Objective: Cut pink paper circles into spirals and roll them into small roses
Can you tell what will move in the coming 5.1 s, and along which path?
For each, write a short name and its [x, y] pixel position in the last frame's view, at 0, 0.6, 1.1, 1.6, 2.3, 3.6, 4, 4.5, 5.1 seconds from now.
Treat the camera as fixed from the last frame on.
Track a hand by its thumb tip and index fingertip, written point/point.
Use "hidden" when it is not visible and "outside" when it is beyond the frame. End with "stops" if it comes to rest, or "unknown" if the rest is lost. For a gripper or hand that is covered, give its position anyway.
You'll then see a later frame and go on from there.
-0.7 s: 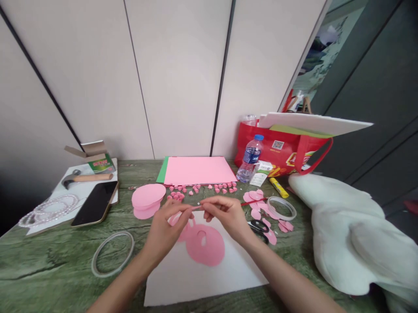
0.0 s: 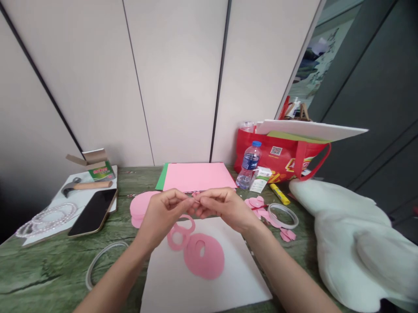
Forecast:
pink paper spiral strip: [182, 227] [185, 229] [184, 231] [182, 234] [187, 236] [186, 238] [186, 239] [184, 240] [185, 235]
left hand: [195, 201]/[192, 205] [195, 205]/[195, 211] [196, 206]/[195, 213] [195, 208]/[192, 216] [196, 241]/[195, 247] [200, 250]/[198, 267] [203, 261]/[197, 282] [204, 280]/[201, 295] [196, 245]/[197, 258]
right hand: [202, 199]/[194, 203] [198, 207]/[193, 208] [199, 209]/[196, 212] [196, 213]/[194, 204] [200, 244]/[199, 230] [195, 260]/[199, 238] [191, 278]/[194, 234] [188, 304]/[189, 240] [197, 253]/[194, 246]

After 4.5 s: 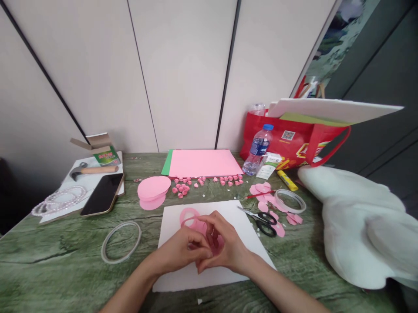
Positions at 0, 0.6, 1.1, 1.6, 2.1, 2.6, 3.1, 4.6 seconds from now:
pink paper spiral strip: [193, 220] [193, 216] [194, 216] [194, 215] [194, 215] [195, 213] [195, 214] [199, 210]
left hand: [213, 255]/[210, 269] [204, 224]/[206, 236] [208, 227]/[212, 235] [206, 225]/[207, 234] [201, 221]/[205, 224] [202, 222]/[206, 224] [201, 222]/[204, 224] [201, 223]/[207, 221]
right hand: [198, 276]/[197, 219] [205, 231]/[203, 226] [214, 224]/[207, 218] [214, 218]/[213, 217] [212, 219]/[215, 212] [211, 218]/[214, 218] [213, 216]/[212, 212] [214, 217]/[213, 212]

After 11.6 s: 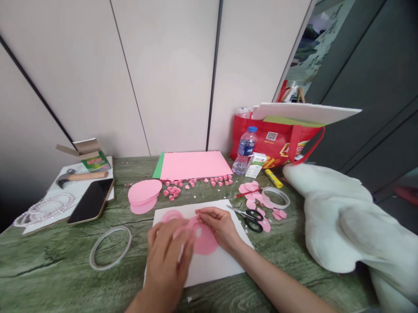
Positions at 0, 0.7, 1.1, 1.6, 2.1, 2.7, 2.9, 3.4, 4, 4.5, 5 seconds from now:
left hand: [188, 234]/[189, 222] [184, 221]/[189, 220] [186, 222]/[190, 219] [182, 221]/[187, 220] [184, 226]/[189, 221] [183, 225]/[189, 226] [185, 226]/[189, 227] [181, 223]/[186, 224] [180, 224]/[185, 221] stops

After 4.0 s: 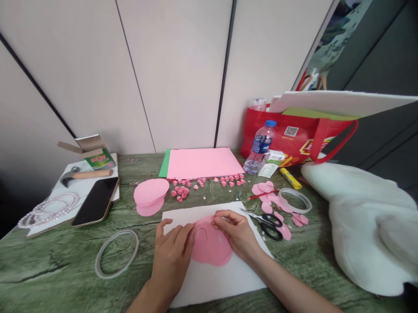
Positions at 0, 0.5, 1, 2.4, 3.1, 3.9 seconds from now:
left hand: [192, 231]/[197, 228] [190, 229]/[196, 226] [189, 228]/[194, 225] [189, 227]/[193, 220] [187, 225]/[190, 220] [186, 224]/[190, 219]

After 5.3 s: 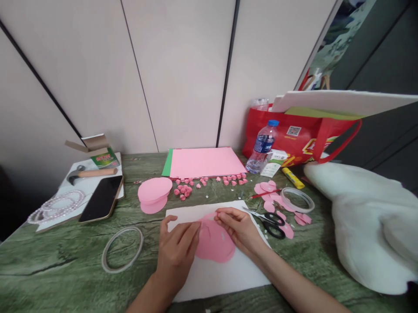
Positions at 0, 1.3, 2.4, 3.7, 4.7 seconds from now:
pink paper spiral strip: [207, 220] [207, 225] [206, 226] stops
left hand: [196, 229]/[204, 227] [201, 234]/[208, 231] [206, 240]/[214, 238] [206, 240]/[212, 230] [213, 249]/[221, 237]
right hand: [221, 216]/[219, 211] [215, 225]/[217, 219] [214, 226]/[211, 220] [216, 224]/[213, 220] [216, 229]/[217, 225]

